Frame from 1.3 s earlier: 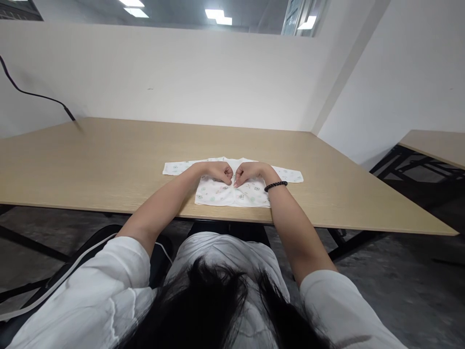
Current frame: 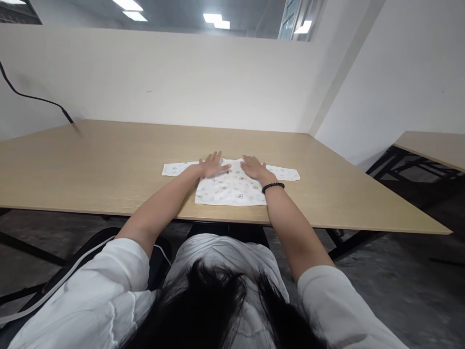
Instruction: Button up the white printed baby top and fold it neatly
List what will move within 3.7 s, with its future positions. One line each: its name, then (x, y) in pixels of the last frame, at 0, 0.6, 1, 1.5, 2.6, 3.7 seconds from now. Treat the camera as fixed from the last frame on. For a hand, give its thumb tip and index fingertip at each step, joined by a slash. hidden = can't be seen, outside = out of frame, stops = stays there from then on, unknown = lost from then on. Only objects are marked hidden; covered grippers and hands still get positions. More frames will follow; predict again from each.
white printed baby top: (232, 181) (232, 181) (231, 157) (227, 165) (226, 178) (225, 179)
left hand: (228, 168)/(221, 155) (208, 167)/(209, 160) (199, 152)/(206, 145) (193, 168)/(192, 171) (180, 180)/(181, 181) (194, 155)/(199, 147)
right hand: (242, 164)/(243, 160) (258, 166)/(254, 162) (261, 162)/(256, 148) (259, 170)/(264, 178) (276, 180)/(283, 177) (240, 176)/(237, 170)

